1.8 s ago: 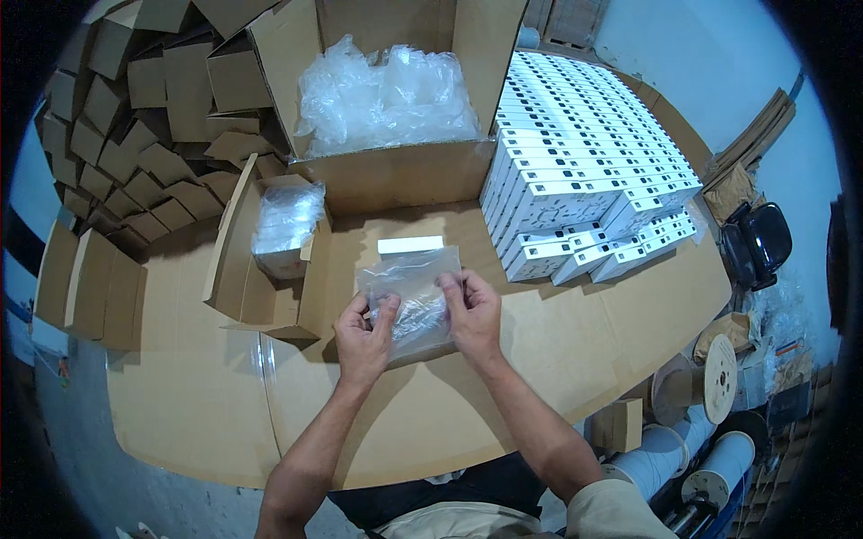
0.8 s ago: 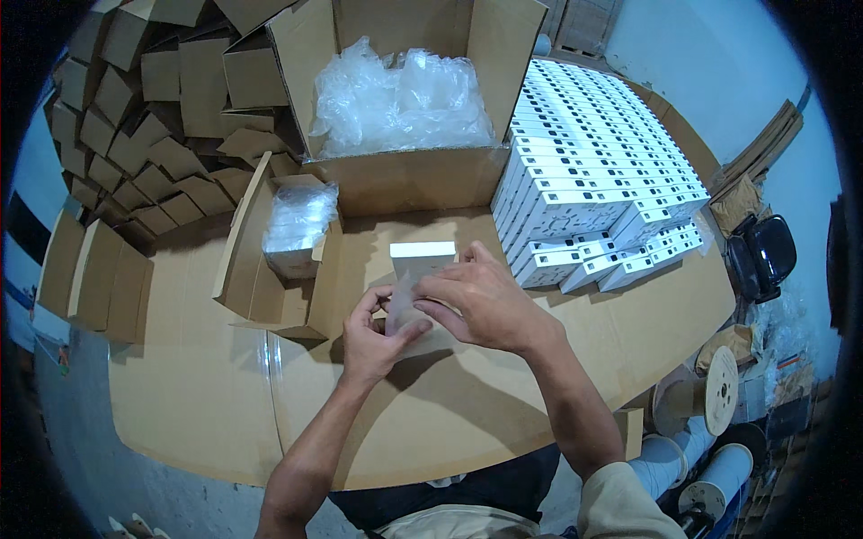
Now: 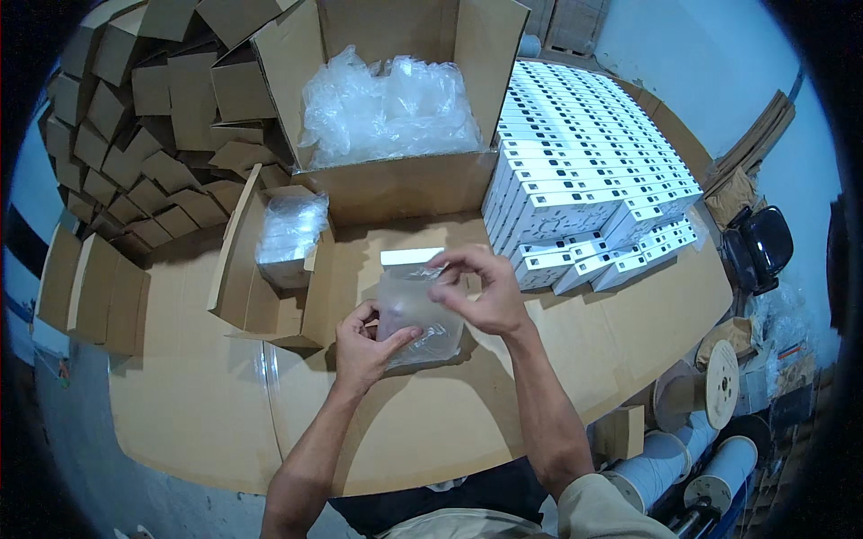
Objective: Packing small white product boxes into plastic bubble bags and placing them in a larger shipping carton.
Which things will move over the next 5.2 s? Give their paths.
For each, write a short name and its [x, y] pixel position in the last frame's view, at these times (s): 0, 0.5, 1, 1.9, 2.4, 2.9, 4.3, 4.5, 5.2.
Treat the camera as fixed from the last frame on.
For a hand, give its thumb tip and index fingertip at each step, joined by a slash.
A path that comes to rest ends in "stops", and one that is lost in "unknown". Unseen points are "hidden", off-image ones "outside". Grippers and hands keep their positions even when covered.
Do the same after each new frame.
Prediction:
white product box: [410, 261] [410, 261] [417, 251] [424, 249] [427, 267] [418, 289] [400, 308] [404, 306] [408, 316]
clear plastic bag: [419, 318] [414, 313] [414, 316] [411, 318] [412, 320] [413, 328] [401, 302] [402, 298] [408, 311]
left hand: [419, 329]/[401, 310] [416, 331]/[397, 306] [414, 332]/[394, 302] [407, 325]/[387, 304] [399, 317]/[385, 303] [395, 307]/[393, 299] [359, 292]/[377, 274] [380, 290]/[379, 269] [392, 305]/[394, 299]
right hand: [440, 285]/[437, 255] [455, 261]/[446, 231] [437, 266]/[442, 233] [460, 248]/[466, 241] [463, 252]/[469, 244] [444, 268]/[450, 258] [435, 276]/[418, 274] [434, 278]/[422, 264] [432, 306]/[425, 299]

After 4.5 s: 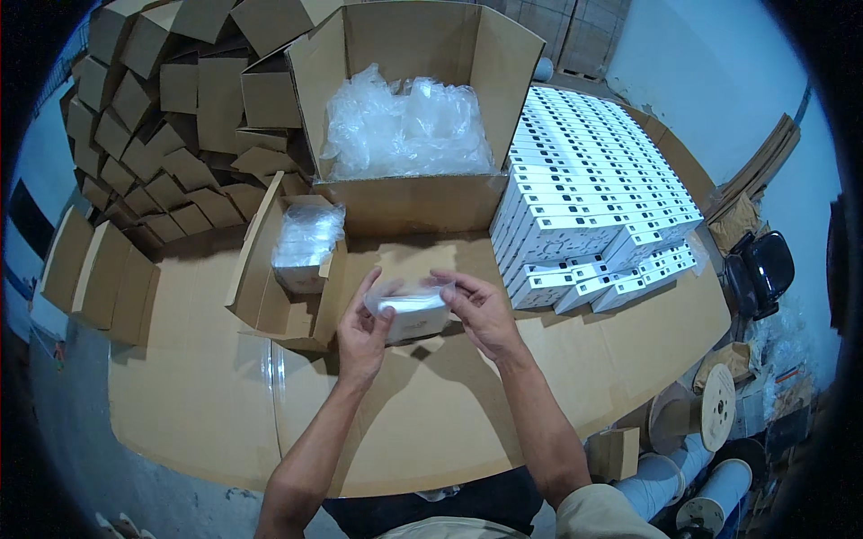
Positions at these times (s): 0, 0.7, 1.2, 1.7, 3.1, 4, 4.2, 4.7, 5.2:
white product box: [413, 315] [415, 326] [416, 323] [417, 324] [419, 320] [292, 258] [290, 264] [297, 268] [297, 280]
clear plastic bag: [410, 309] [415, 322] [415, 316] [414, 318] [419, 320] [289, 258] [287, 263] [297, 267] [297, 277]
left hand: [390, 300]/[390, 280] [400, 315]/[401, 310] [389, 304]/[378, 306] [392, 306]/[378, 302] [412, 328]/[403, 306] [409, 415]/[380, 374] stops
right hand: [442, 291]/[430, 278] [438, 318]/[432, 311] [435, 302]/[444, 295] [440, 326]/[426, 310] [445, 319]/[438, 299] [333, 263]/[332, 243] [331, 266]/[328, 245] [330, 266]/[326, 248] [323, 276]/[315, 261]

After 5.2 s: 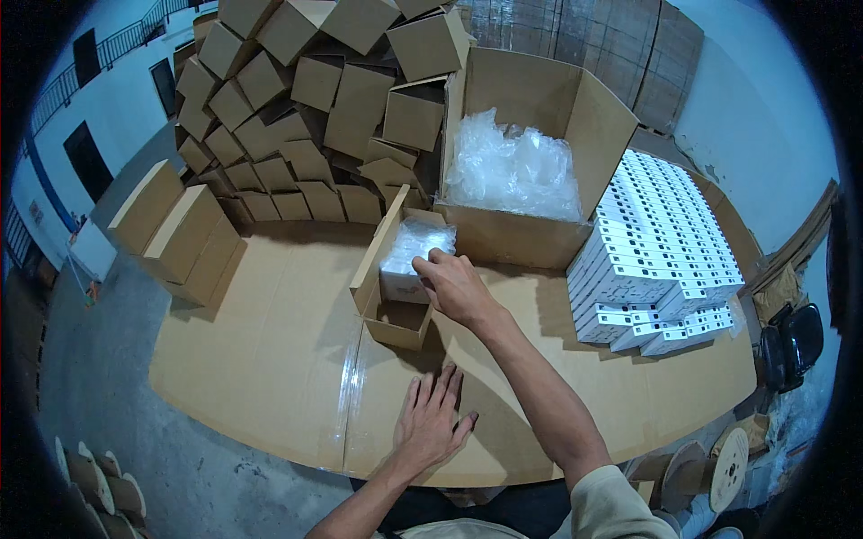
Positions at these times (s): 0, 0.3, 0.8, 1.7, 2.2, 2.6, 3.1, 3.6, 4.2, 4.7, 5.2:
white product box: hidden hidden hidden [678, 304] [674, 322] [674, 325] [540, 319] [507, 288] [505, 306] stops
left hand: [474, 416]/[455, 374] [473, 416]/[454, 373] [476, 400]/[458, 359] [468, 325]/[465, 296] [468, 326]/[467, 297] [476, 323]/[477, 303] [494, 315]/[500, 310] [483, 300]/[481, 283] [480, 318]/[477, 297] [478, 308]/[470, 286] [504, 219]/[507, 193]
right hand: [424, 283]/[420, 269] [425, 281]/[417, 274] [463, 294]/[462, 269] [685, 316]/[696, 293] [683, 337]/[689, 316] [680, 343]/[685, 323] [552, 334]/[552, 312] [524, 307]/[523, 297] [518, 324]/[532, 298] [534, 333]/[540, 309] [530, 328]/[536, 312]

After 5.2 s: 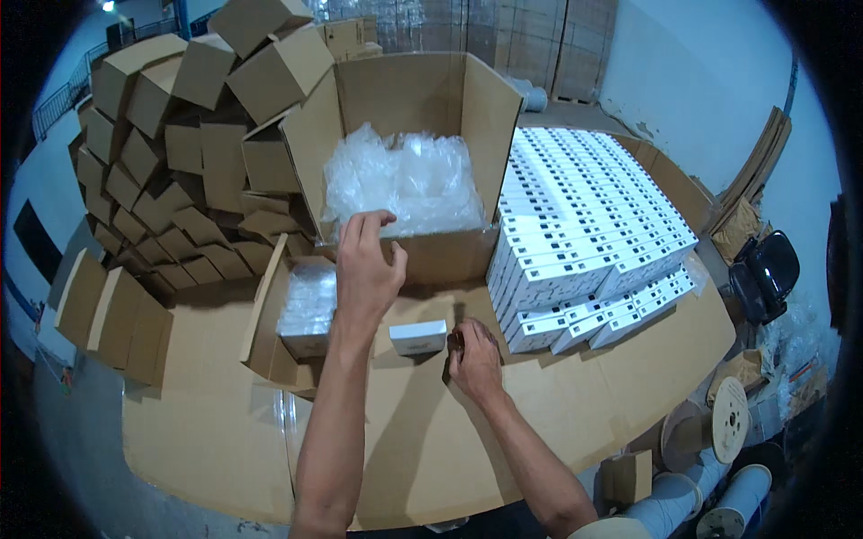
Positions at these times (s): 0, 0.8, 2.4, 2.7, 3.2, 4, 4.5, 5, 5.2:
clear plastic bag: hidden [350, 144] [424, 400] [441, 395] [429, 390] [445, 394] [420, 399] [416, 393] [425, 401]
left hand: [391, 246]/[387, 219] [344, 142]/[343, 131] [406, 386]/[402, 369] [416, 384]/[410, 375] [415, 380]/[406, 371] [399, 373]/[398, 393] [385, 370]/[394, 376] [374, 367]/[389, 371] [373, 366]/[390, 368]
right hand: [459, 348]/[461, 331] [458, 349]/[459, 331] [446, 370]/[442, 364] [462, 365]/[458, 356] [445, 372]/[446, 364] [480, 347]/[470, 360] [449, 365]/[453, 363] [459, 374]/[453, 356] [450, 386]/[445, 376]

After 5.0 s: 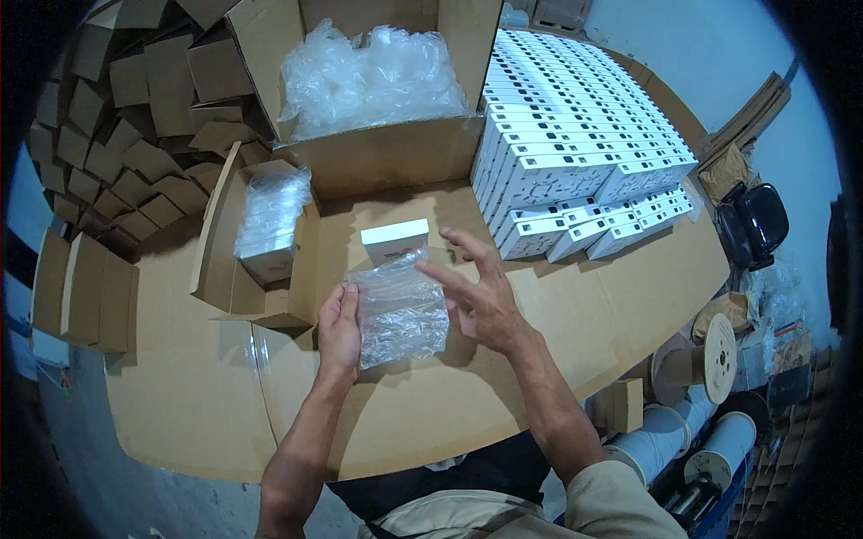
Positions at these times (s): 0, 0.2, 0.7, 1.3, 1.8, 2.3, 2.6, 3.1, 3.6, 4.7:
clear plastic bag: [399, 311] [409, 320] [398, 299] [417, 328] [404, 307] [401, 314] [402, 313] [414, 321] [416, 323] [409, 329]
left hand: [350, 284]/[367, 288] [347, 283]/[368, 284] [382, 293]/[376, 290] [392, 297]/[390, 306] [357, 285]/[362, 292] [358, 286]/[367, 298] [381, 289]/[373, 291] [407, 306]/[388, 295] [403, 300]/[384, 296] [419, 321]/[384, 292]
right hand: [448, 284]/[439, 261] [438, 300]/[431, 288] [421, 287]/[415, 284] [443, 294]/[446, 284] [435, 271]/[430, 279] [425, 275]/[422, 287] [433, 270]/[428, 286] [436, 284]/[441, 264] [432, 295]/[434, 286] [415, 307]/[413, 296]

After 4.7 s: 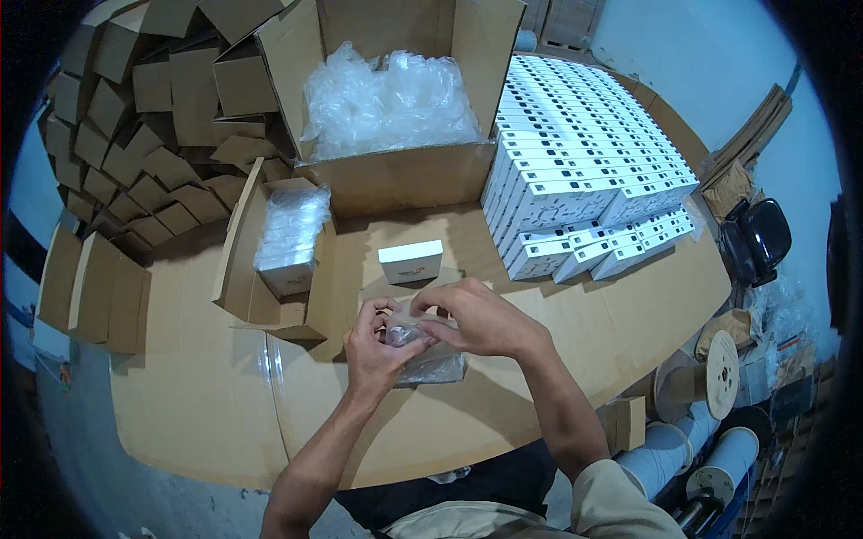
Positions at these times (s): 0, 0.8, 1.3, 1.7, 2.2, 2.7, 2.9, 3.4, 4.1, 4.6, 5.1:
white product box: [410, 261] [410, 261] [416, 249] [438, 219] [428, 252] [428, 269] [430, 270] [446, 267] [450, 261] [421, 260] [424, 273]
clear plastic bag: [422, 344] [417, 317] [409, 315] [408, 314] [410, 322] [416, 325] [415, 327] [416, 330] [417, 330] [408, 320] [408, 329]
left hand: [431, 337]/[398, 308] [431, 339]/[397, 306] [428, 335]/[395, 303] [425, 336]/[392, 301] [423, 335]/[389, 299] [429, 336]/[400, 305] [428, 335]/[400, 305] [428, 337]/[403, 310] [428, 338]/[403, 309] [422, 328]/[393, 300] [395, 304]/[392, 307]
right hand: [429, 322]/[427, 312] [466, 245]/[455, 230] [441, 261]/[439, 234] [465, 239]/[481, 226] [461, 251]/[474, 238] [457, 265]/[472, 254] [458, 267]/[473, 257] [472, 252]/[481, 240] [476, 250]/[486, 238] [455, 253]/[467, 249] [456, 265]/[468, 264]

